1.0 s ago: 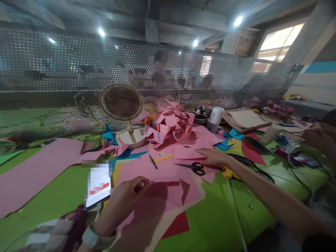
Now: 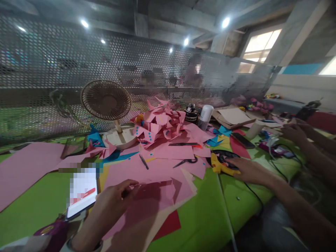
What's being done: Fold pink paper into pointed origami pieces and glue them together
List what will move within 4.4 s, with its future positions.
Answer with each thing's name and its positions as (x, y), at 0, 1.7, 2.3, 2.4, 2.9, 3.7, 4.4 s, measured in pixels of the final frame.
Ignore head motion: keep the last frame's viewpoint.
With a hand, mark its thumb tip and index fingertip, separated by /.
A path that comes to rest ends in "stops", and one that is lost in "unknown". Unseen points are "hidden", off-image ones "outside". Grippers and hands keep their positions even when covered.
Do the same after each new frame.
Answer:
yellow hot glue gun: hidden hidden (164, 168) (164, 167) (169, 165) (171, 170) (174, 155)
folded pink origami piece: (156, 190) (157, 200) (164, 200) (162, 199) (150, 192) (161, 202) (149, 185)
left hand: (139, 188)/(139, 186) (147, 196)/(158, 193) (159, 198)/(159, 185) (157, 197)/(158, 185) (143, 182)/(142, 181) (155, 206)/(156, 199) (133, 183)/(131, 183)

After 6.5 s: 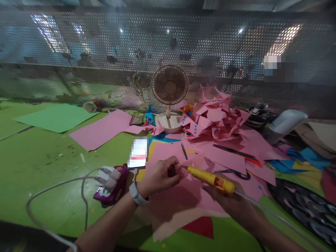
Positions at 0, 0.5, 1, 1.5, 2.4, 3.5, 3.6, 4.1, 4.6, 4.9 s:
yellow hot glue gun: (212, 181) (212, 181) (212, 184) (209, 191) hidden (290, 198) stops
folded pink origami piece: (193, 168) (196, 166) (196, 165) (194, 167) (194, 176) (193, 175) (191, 175) (191, 173) (191, 175) (184, 173)
left hand: (184, 175)/(178, 175) (186, 175)/(178, 175) (187, 176)/(179, 174) (186, 176)/(181, 173) (180, 179)/(177, 173) (175, 179)/(175, 176) (174, 179)/(174, 175) (175, 178)/(175, 174) stops
right hand: (207, 187)/(206, 185) (208, 187)/(207, 188) (205, 189)/(205, 185) (212, 191)/(204, 182) unknown

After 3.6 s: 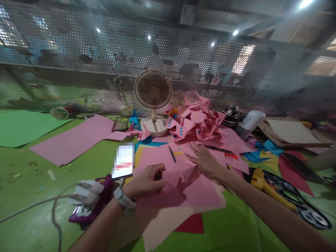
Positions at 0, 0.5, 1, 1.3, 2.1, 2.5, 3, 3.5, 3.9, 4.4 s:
folded pink origami piece: (181, 177) (180, 175) (180, 177) (174, 176) (186, 184) (185, 184) (186, 185) (185, 183) stops
left hand: (164, 184)/(163, 180) (165, 183)/(164, 179) (167, 184)/(165, 180) (167, 181)/(165, 179) (169, 191)/(171, 189) stops
right hand: (198, 163)/(186, 155) (196, 159)/(187, 154) (189, 156)/(188, 156) (183, 160)/(182, 159) (195, 164)/(197, 166) (196, 163)/(197, 166) (197, 162)/(196, 165) (196, 161)/(195, 164) stops

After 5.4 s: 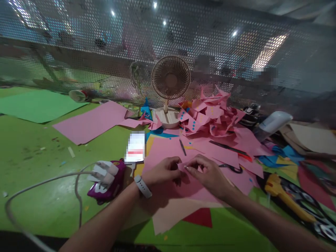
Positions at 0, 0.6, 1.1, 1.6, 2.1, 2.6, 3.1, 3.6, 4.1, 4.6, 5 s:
yellow hot glue gun: (281, 193) (281, 193) (281, 193) (281, 193) (281, 193) (281, 193) (281, 193) (281, 193) (281, 193) (277, 187) (273, 186)
folded pink origami piece: (186, 170) (186, 169) (186, 169) (187, 170) (187, 171) (188, 176) (188, 173) (189, 169) (192, 168) (194, 165) (196, 166)
tiny yellow paper dot: (185, 167) (186, 166) (185, 166) (186, 166) (186, 167) (186, 167) (186, 168) (185, 164) (184, 161) stops
left hand: (188, 174)/(184, 171) (188, 167)/(184, 170) (187, 168)/(184, 171) (188, 168)/(183, 172) (186, 171)/(181, 172) (190, 169)/(183, 175) (174, 146)/(173, 159) (187, 162)/(186, 164) (190, 173)/(187, 156) (186, 170)/(185, 154) (185, 170)/(186, 156)
right hand: (188, 169)/(186, 170) (189, 167)/(186, 167) (188, 167)/(187, 168) (192, 166)/(192, 166) (192, 163)/(193, 163) (194, 166)/(189, 159) (197, 163)/(192, 160) (197, 160)/(192, 159) (202, 163)/(197, 160) (279, 192)/(276, 180) (279, 195)/(281, 183)

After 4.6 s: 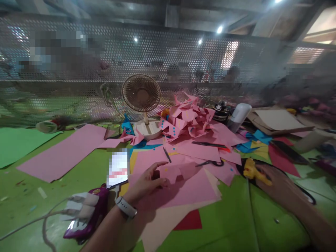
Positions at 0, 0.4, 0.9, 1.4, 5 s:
yellow hot glue gun: (254, 172) (253, 171) (235, 165) (209, 155) hidden
folded pink origami piece: (176, 172) (178, 174) (177, 172) (174, 167) (170, 169)
left hand: (168, 180)/(168, 164) (168, 181)/(169, 165) (166, 178)/(165, 160) (163, 172)/(159, 155) (164, 173)/(161, 156)

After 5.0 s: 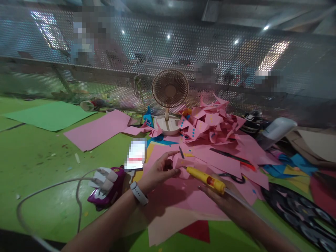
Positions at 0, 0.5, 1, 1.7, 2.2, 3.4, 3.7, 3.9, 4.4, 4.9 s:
yellow hot glue gun: hidden hidden (213, 184) (284, 201) (285, 213) hidden hidden hidden hidden hidden
folded pink origami piece: (186, 168) (186, 168) (186, 168) (191, 171) (194, 176) (190, 175) (191, 175) stops
left hand: (180, 171)/(179, 153) (181, 171)/(179, 153) (180, 169)/(178, 152) (178, 167)/(178, 154) (179, 172)/(178, 161) (177, 173)/(178, 163) stops

